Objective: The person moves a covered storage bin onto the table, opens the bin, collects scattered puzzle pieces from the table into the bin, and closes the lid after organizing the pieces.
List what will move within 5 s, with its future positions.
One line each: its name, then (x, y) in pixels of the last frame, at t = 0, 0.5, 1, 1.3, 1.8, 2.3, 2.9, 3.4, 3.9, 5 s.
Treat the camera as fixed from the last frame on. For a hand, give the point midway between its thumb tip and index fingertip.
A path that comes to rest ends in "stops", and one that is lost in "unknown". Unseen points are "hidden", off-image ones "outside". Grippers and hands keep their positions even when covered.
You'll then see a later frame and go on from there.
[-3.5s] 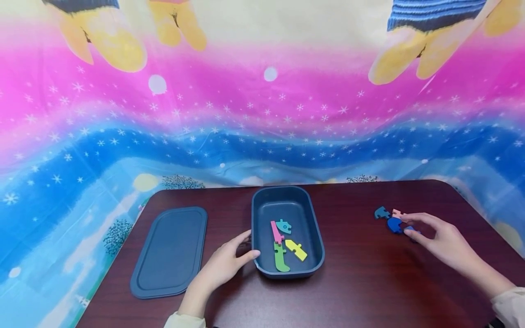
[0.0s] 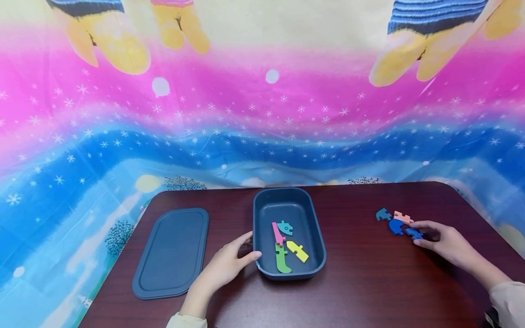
blue notched puzzle piece: (414, 234) (412, 235) (406, 237) (400, 238) (389, 238) (378, 240) (365, 244) (350, 247) (337, 249) (314, 245)
right hand: (416, 235) (413, 236) (406, 237) (400, 238) (389, 239) (378, 242) (365, 245) (350, 249) (338, 250) (312, 246)

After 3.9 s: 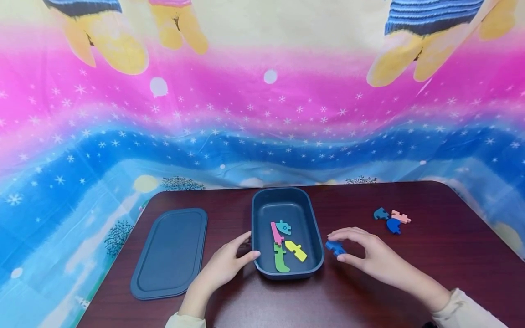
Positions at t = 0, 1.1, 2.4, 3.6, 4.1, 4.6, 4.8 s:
blue notched puzzle piece: (336, 248) (313, 244) (292, 249) (286, 249) (293, 260) stops
right hand: (336, 249) (311, 245) (292, 250) (286, 251) (288, 246) (296, 240) (301, 238)

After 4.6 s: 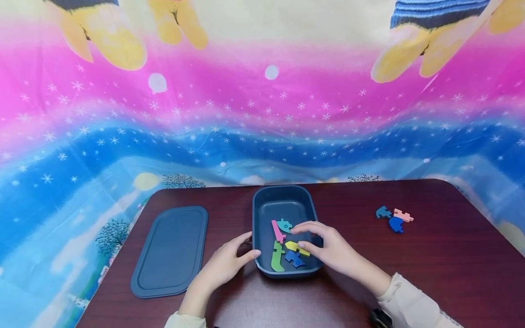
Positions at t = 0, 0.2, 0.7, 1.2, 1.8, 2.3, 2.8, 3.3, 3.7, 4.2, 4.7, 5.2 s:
right hand: (297, 239) (302, 237) (317, 233) (328, 232) (341, 229) (356, 231) (369, 233) (381, 232) (390, 230) (398, 226) (402, 221) (401, 221)

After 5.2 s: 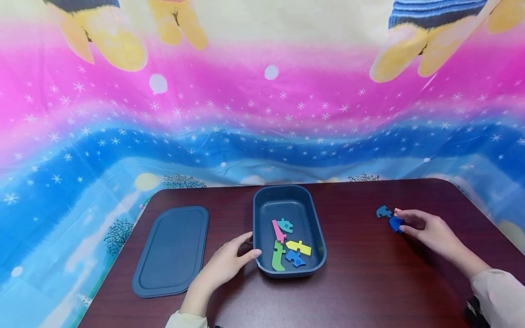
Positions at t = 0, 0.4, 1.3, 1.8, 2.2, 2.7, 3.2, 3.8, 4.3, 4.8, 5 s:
dark blue rounded puzzle piece: (395, 224) (395, 223) (396, 222) (396, 222) (397, 223) (395, 224) (388, 227) (376, 234) (364, 239) (353, 242) (349, 244)
right hand: (401, 221) (398, 221) (396, 224) (396, 224) (396, 224) (394, 224) (388, 227) (377, 234) (364, 240) (353, 244) (350, 245)

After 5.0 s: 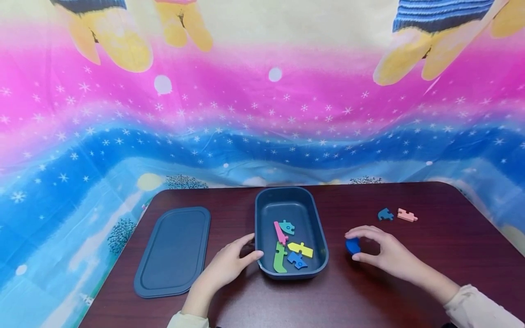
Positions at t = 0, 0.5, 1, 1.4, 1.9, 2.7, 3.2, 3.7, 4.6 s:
dark blue rounded puzzle piece: (353, 246) (344, 247) (336, 248) (326, 246) (318, 244) (308, 238) (303, 233) (299, 229) (296, 226)
right hand: (352, 247) (344, 248) (335, 250) (325, 250) (317, 247) (307, 242) (302, 235) (298, 232) (294, 230)

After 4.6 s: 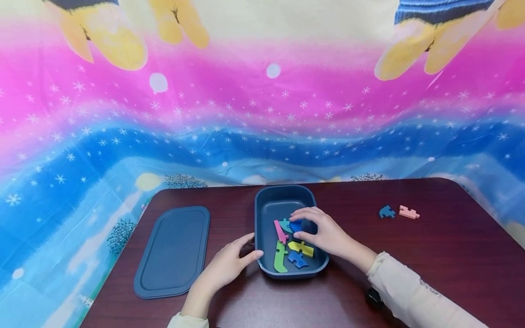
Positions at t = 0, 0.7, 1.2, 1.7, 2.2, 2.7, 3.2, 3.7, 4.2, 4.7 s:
dark blue rounded puzzle piece: (296, 226) (299, 237) stops
right hand: (295, 229) (295, 229) (297, 228) (306, 227) (322, 221) (332, 218) (344, 217) (360, 215) (378, 216) (394, 217)

